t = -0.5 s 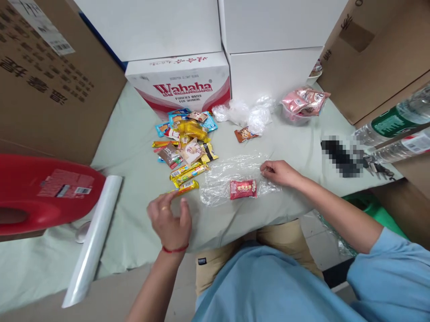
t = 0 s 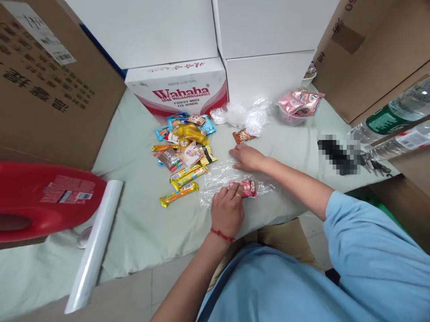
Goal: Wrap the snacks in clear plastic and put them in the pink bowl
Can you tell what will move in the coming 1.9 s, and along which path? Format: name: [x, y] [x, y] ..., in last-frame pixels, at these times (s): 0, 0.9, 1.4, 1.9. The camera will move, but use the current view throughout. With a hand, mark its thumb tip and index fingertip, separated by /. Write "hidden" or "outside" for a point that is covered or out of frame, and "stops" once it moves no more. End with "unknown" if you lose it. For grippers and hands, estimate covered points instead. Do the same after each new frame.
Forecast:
red snack packet: [245, 189] [235, 188] [233, 187] [239, 183]
clear plastic sheet: [236, 180] [241, 188] [239, 187] [251, 181]
left hand: [237, 197]/[244, 186] [233, 203]/[241, 202] [203, 191]/[199, 187] [235, 190]/[234, 185]
right hand: [235, 165]/[232, 155] [242, 199]/[230, 197] [236, 203]/[229, 201] [238, 204]/[229, 204]

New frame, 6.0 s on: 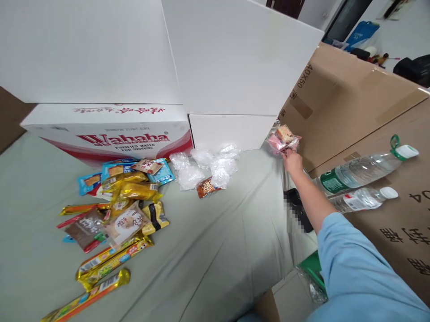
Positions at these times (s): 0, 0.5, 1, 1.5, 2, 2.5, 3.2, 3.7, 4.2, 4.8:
pink bowl of snacks: [283, 142] [280, 131] stops
clear plastic sheet: [222, 170] [222, 170] [222, 170] [219, 174] [191, 231] [182, 226] [188, 222] [194, 226] [188, 228] [197, 223]
right hand: [282, 154]/[284, 152] [278, 142]/[280, 139] [251, 174]/[251, 174] [216, 196]/[222, 193] [181, 241]/[192, 235] [216, 213]/[223, 210] [191, 228]/[199, 224] [205, 221]/[215, 219] [187, 229]/[201, 227] [230, 218]/[236, 216]

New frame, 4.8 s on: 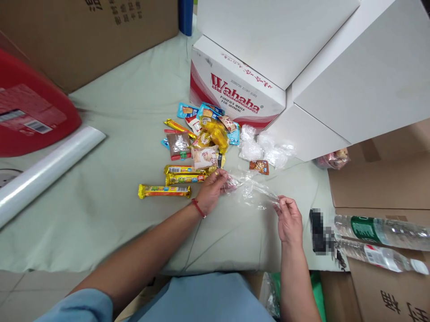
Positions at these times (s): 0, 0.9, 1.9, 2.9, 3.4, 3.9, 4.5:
clear plastic sheet: [251, 189] [254, 196] [249, 193] [252, 230] [257, 228] [248, 227] [241, 231]
left hand: [231, 176]/[225, 179] [231, 177]/[225, 180] [230, 178]/[224, 181] [238, 230]/[227, 231] [236, 211]/[229, 213] [225, 207]/[225, 207] [213, 221]/[218, 212]
right hand: [282, 201]/[282, 203] [286, 205]/[286, 209] [280, 194]/[278, 193] [286, 217]/[280, 220] [289, 238]/[287, 230] [274, 205]/[267, 207] [267, 206]/[264, 210]

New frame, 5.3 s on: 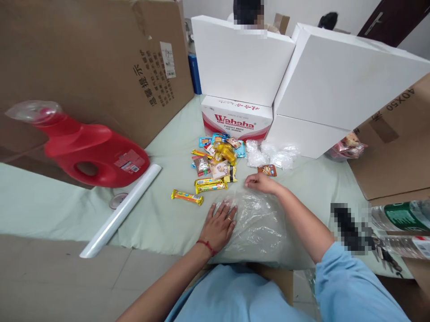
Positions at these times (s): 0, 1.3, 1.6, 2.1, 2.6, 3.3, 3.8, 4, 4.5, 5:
clear plastic sheet: [257, 224] [252, 222] [239, 223] [249, 224] [253, 226] [252, 228] [253, 226] [253, 226] [249, 219] [249, 203]
golden yellow snack cake packet: [226, 153] [226, 153] [227, 153] [266, 194] [256, 212] [252, 213] stops
left hand: [233, 222]/[238, 208] [228, 212]/[231, 197] [227, 212]/[230, 198] [228, 212]/[231, 198] [227, 212]/[230, 198] [226, 214]/[227, 200] [226, 214]/[228, 200] [224, 214]/[226, 199] [214, 248]/[221, 235] [220, 199]/[215, 207]
right hand: [245, 186]/[245, 188] [282, 190]/[279, 191] [232, 162]/[233, 150] [269, 202]/[268, 187] [267, 219]/[257, 206] [274, 196]/[272, 194] [267, 199]/[263, 191] [278, 209]/[274, 200] [281, 250]/[274, 247] [278, 202]/[275, 206]

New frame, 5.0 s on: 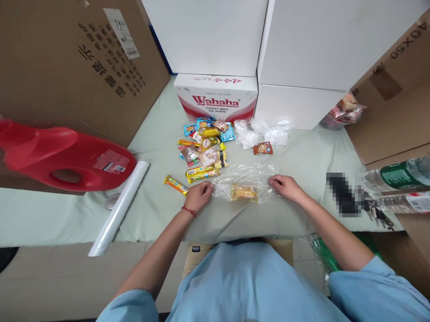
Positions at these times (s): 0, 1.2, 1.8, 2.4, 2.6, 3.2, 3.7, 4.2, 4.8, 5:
clear plastic sheet: [243, 185] [247, 180] [254, 188] [249, 191] [236, 181] [239, 186] [246, 191] [250, 195] [228, 187] [230, 188]
golden yellow snack cake packet: [244, 192] [238, 190] [243, 193] [243, 193] [237, 187] [237, 185] [243, 190] [244, 192] [228, 187] [229, 188]
left hand: [213, 186]/[210, 194] [218, 183]/[218, 176] [239, 195]/[245, 188] [239, 197]/[245, 191] [237, 198]/[244, 197] [228, 185]/[216, 182] [240, 203]/[242, 187] [242, 205]/[249, 192] [230, 216]/[237, 199] [217, 217]/[223, 206]
right hand: [271, 181]/[269, 184] [243, 194]/[236, 184] [248, 187]/[242, 182] [248, 178]/[244, 177] [241, 196]/[232, 187] [239, 197]/[229, 192] [245, 218]/[236, 208] [264, 201]/[264, 201] [225, 189]/[231, 186] [222, 198]/[232, 186]

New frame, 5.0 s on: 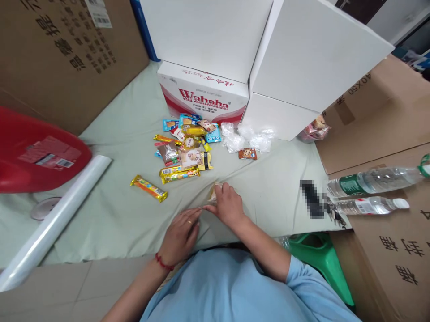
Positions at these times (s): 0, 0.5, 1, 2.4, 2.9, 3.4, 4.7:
clear plastic sheet: [214, 192] [266, 168] [278, 145] stops
golden yellow snack cake packet: [214, 192] [266, 167] [278, 145] stops
clear plastic sheet: hidden hidden hidden [249, 140] [248, 136] [252, 196] [255, 201]
left hand: [198, 225]/[205, 212] [175, 219]/[176, 213] [175, 218]/[177, 211] [155, 214]/[153, 205] [154, 219]/[156, 213] [216, 193]/[226, 198] [248, 205]/[244, 209]
right hand: [204, 204]/[216, 190] [274, 169]/[271, 163] [286, 136]/[287, 137] [245, 149]/[245, 150] [247, 141]/[247, 141] [256, 199]/[259, 198] [263, 193]/[263, 192]

